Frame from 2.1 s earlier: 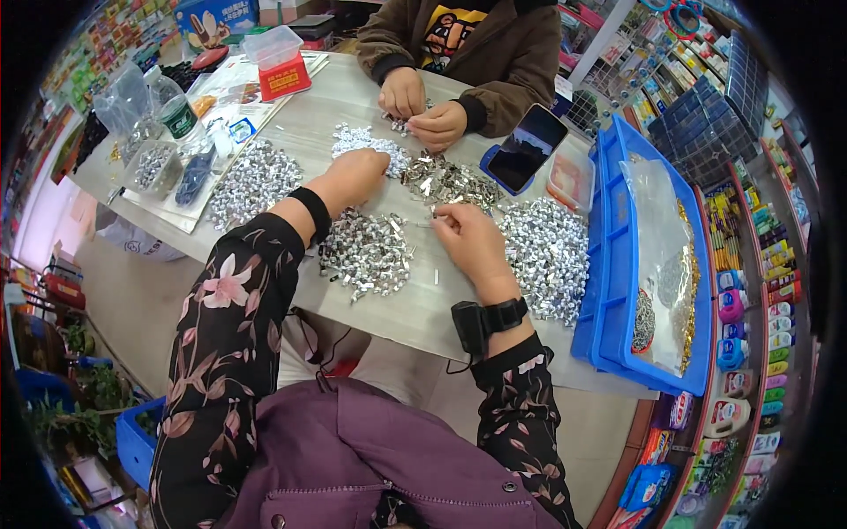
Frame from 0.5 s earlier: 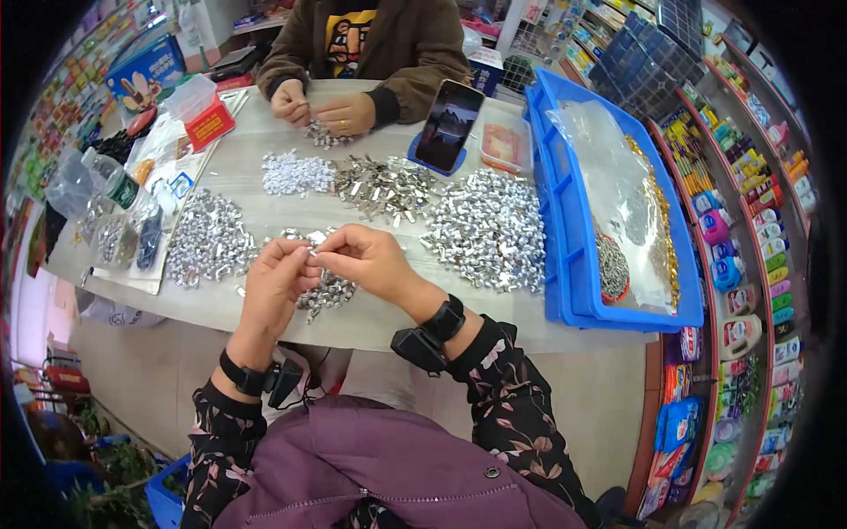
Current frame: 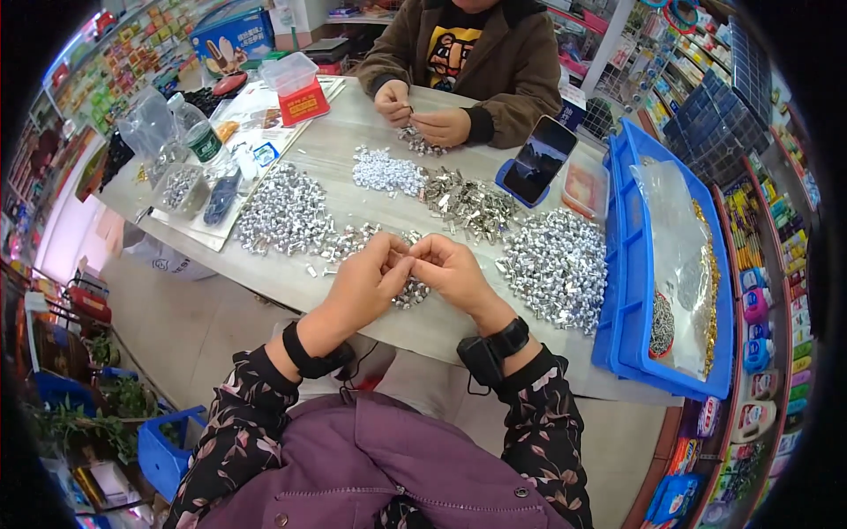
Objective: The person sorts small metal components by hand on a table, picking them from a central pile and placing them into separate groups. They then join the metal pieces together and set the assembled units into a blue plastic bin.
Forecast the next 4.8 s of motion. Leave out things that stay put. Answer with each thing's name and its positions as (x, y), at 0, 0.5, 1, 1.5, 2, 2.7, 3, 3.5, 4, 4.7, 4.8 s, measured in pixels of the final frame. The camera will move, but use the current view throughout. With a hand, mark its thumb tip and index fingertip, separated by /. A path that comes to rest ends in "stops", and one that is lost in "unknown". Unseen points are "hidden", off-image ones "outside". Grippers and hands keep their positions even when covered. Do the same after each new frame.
small silver metal clip: hidden (452, 222) (437, 229) (432, 231) (395, 263) (399, 246) (416, 244) hidden hidden hidden hidden
small white plastic insert: hidden hidden (389, 194) (377, 227) (399, 251) hidden hidden hidden hidden hidden hidden
small silver metal clip: hidden hidden hidden hidden hidden hidden hidden (457, 213) (435, 238) stops
left hand: (407, 262)/(400, 255) (391, 192)/(391, 189) (383, 196)/(381, 195) (368, 229)/(371, 230) (390, 245)/(394, 247) (399, 255)/(395, 248) (413, 248)/(405, 243) (392, 191)/(389, 189) (378, 197)/(374, 192) (384, 256)/(391, 256) (387, 259)/(393, 260)
right hand: (409, 263)/(407, 257) (457, 233)/(456, 222) (441, 237)/(443, 225) (436, 232)/(440, 229) (409, 264)/(403, 258) (408, 259)/(405, 252) (412, 258)/(408, 251) (464, 224)/(464, 218) (446, 244)/(448, 236) (449, 234)/(453, 233) (450, 234)/(455, 231)

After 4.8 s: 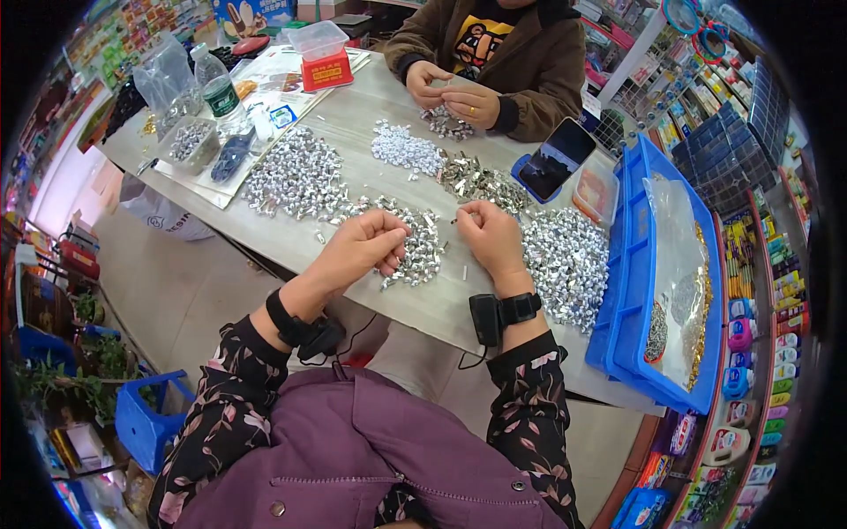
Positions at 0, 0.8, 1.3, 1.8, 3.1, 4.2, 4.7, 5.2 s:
small silver metal clip: (454, 221) (407, 252) (412, 236) hidden hidden hidden hidden hidden
small silver metal clip: hidden hidden hidden hidden (447, 216) (421, 231) (430, 227) hidden
left hand: (402, 234)/(407, 236) (403, 227)/(406, 230) (406, 229)/(409, 229) (425, 231)/(418, 224) (395, 185)/(395, 186) (417, 231)/(411, 223) (427, 231)/(417, 229) (404, 204)/(399, 202)
right hand: (462, 218)/(467, 216) (419, 255)/(414, 248) (422, 240)/(419, 233) (427, 238)/(425, 235) (454, 224)/(457, 221) (425, 241)/(420, 231) (427, 235)/(424, 230) (432, 226)/(430, 210)

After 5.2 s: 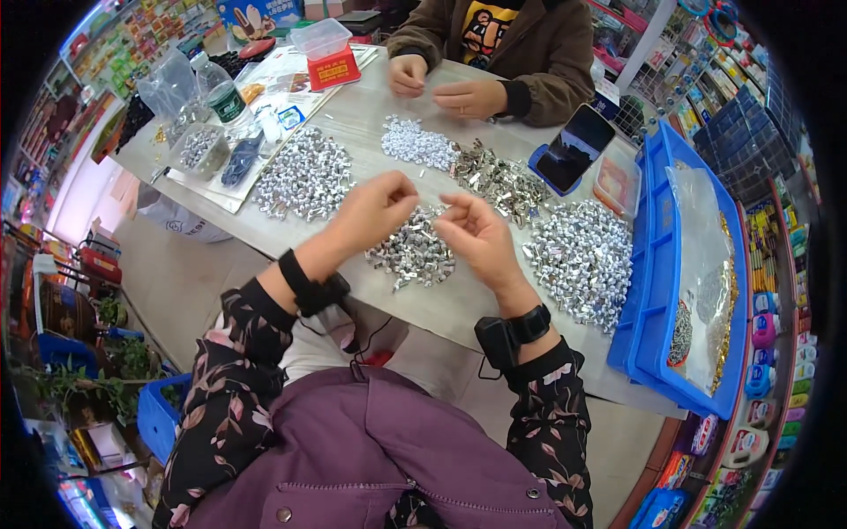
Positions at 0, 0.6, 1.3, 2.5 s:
left hand: (416, 200)/(411, 198) (422, 172)/(417, 169) (347, 254)/(354, 253) (322, 288)/(335, 278)
right hand: (445, 223)/(442, 206) (480, 201)/(478, 192) (478, 196)/(478, 192) (518, 287)/(528, 276)

